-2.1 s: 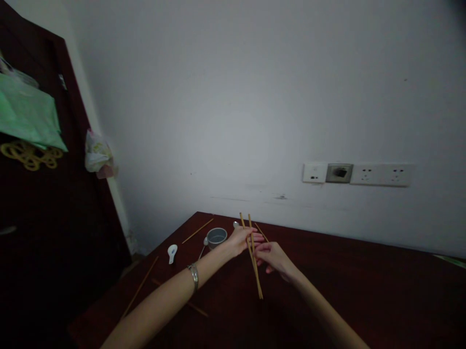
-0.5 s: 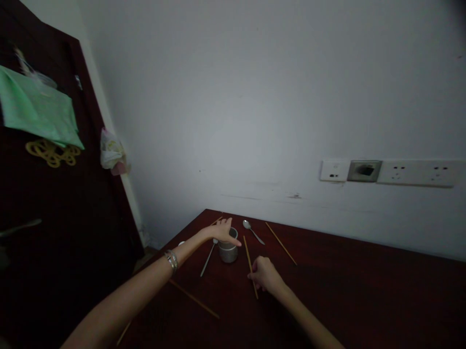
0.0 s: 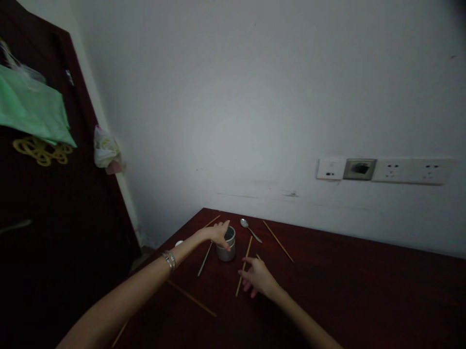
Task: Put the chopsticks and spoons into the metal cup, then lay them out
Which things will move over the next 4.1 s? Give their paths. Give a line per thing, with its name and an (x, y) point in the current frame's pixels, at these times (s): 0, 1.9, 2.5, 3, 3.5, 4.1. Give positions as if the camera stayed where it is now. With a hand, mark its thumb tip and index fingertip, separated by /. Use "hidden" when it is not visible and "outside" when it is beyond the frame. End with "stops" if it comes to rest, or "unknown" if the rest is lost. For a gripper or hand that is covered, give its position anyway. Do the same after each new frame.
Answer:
metal cup: (226, 244) hidden (229, 217) stops
long metal spoon: (206, 257) (206, 257) (206, 257) (209, 256) (211, 256) (218, 263)
right hand: (241, 270)/(244, 258) (302, 256)/(298, 254) (304, 258)/(298, 254) (312, 277)/(303, 271) (314, 280)/(306, 275) (315, 281)/(306, 275)

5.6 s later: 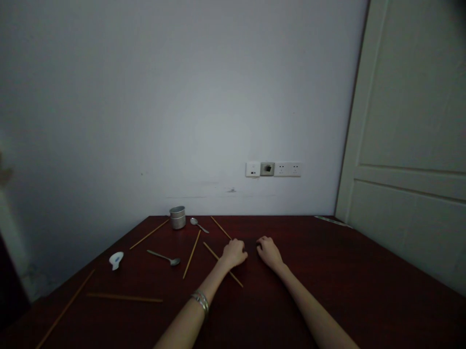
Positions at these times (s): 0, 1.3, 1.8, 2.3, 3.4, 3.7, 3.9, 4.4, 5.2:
light wooden chopstick: (222, 264) (178, 244) stops
right hand: (260, 246)/(256, 243) (224, 233)/(224, 235) (223, 232)/(223, 233) (220, 232)/(219, 233) (261, 250)/(259, 244) (262, 251)/(259, 247) (264, 254)/(261, 249) (264, 256)/(261, 250) (262, 252)/(260, 246)

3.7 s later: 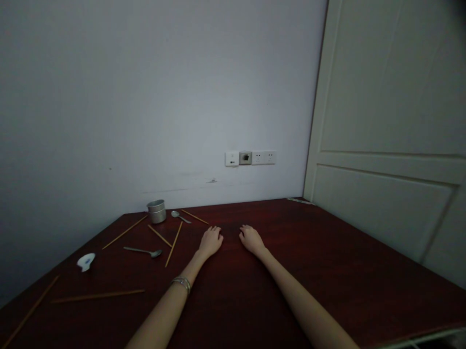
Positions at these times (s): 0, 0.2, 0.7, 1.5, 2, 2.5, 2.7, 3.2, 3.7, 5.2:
light wooden chopstick: (159, 236) (159, 236) (159, 236) (159, 236) (159, 236) (159, 236) (161, 233) (160, 231) (177, 221) (224, 232)
light wooden chopstick: (194, 216) (194, 216) (194, 216) (194, 216) (194, 216) (194, 216) (193, 216) (194, 214) (205, 203) (228, 232)
left hand: (221, 235)/(222, 231) (221, 236)/(222, 231) (220, 238)/(221, 232) (219, 239)/(222, 229) (172, 218)/(169, 219) (161, 231)/(157, 233) (162, 232)/(158, 235) (161, 229)/(158, 231) (179, 215)/(177, 223) (225, 221)/(224, 231)
right hand: (241, 233)/(239, 230) (243, 235)/(240, 232) (243, 237)/(240, 232) (241, 234)/(240, 229) (206, 209)/(207, 209) (196, 217)/(197, 217) (196, 218)/(197, 218) (200, 216)/(200, 217) (206, 207)/(205, 209) (227, 231)/(226, 231)

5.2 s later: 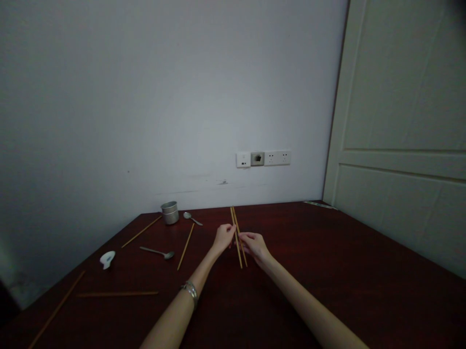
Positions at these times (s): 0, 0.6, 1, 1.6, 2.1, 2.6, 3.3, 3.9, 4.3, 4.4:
light wooden chopstick: (236, 238) (235, 239) (235, 240) (233, 245) (229, 256) (227, 269) stops
light wooden chopstick: (240, 237) (237, 240) (237, 240) (235, 245) (231, 257) (231, 270) stops
left hand: (236, 225)/(235, 235) (236, 226)/(234, 236) (237, 226)/(234, 237) (235, 227)/(229, 238) (228, 237)/(227, 245) (229, 248)/(227, 250) (228, 249)/(225, 250) (228, 248)/(225, 249) (228, 245)/(225, 249) (227, 244)/(225, 248)
right hand: (239, 235)/(238, 235) (236, 238)/(235, 239) (235, 238)/(235, 240) (232, 244)/(233, 244) (227, 255)/(230, 256) (235, 252)/(240, 255) (239, 249)/(241, 251) (240, 250)/(241, 252) (238, 249)/(240, 251) (236, 248)/(239, 250)

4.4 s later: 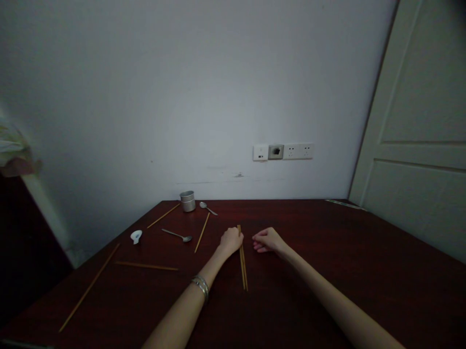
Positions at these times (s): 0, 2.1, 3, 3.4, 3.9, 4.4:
brown wooden chopstick: (92, 284) (88, 262) (216, 216) (249, 230) (251, 239) (249, 243)
brown wooden chopstick: (146, 266) (147, 265) (248, 215) (264, 229) (256, 237) (253, 240)
left hand: (241, 233)/(239, 237) (114, 239)/(111, 240) (224, 197)/(224, 200) (246, 212)/(245, 214) (248, 218)/(247, 220) (248, 221)/(246, 222)
right hand: (250, 238)/(253, 241) (159, 264)/(157, 265) (250, 217)/(248, 217) (264, 230)/(262, 229) (255, 236)/(255, 236) (250, 239)/(251, 238)

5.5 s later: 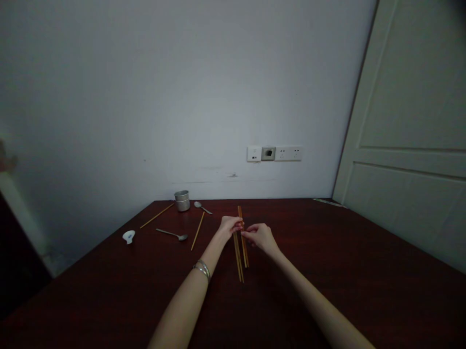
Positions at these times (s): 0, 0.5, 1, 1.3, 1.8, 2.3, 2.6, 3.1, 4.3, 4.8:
brown wooden chopstick: (242, 237) (244, 239) (245, 240) (246, 243) (244, 252) (245, 253) (243, 253) (240, 242) stops
brown wooden chopstick: (245, 237) (246, 239) (247, 240) (247, 243) (246, 251) (246, 252) (245, 252) (245, 253) (242, 237) (242, 237)
left hand: (243, 219)/(242, 220) (245, 221)/(244, 222) (245, 221)/(243, 223) (241, 219)/(241, 224) (224, 217)/(226, 221) (224, 219)/(226, 223) (225, 220)/(227, 224) (226, 222)/(228, 224) (162, 211)/(161, 213) (160, 209)/(159, 210)
right hand: (242, 233)/(245, 234) (245, 233)/(245, 232) (245, 233)/(247, 233) (246, 238)/(247, 235) (245, 245)/(244, 241) (244, 245)/(245, 241) (242, 246)/(244, 242) (242, 245)/(243, 243) (196, 222)/(199, 223) (197, 223)/(199, 225)

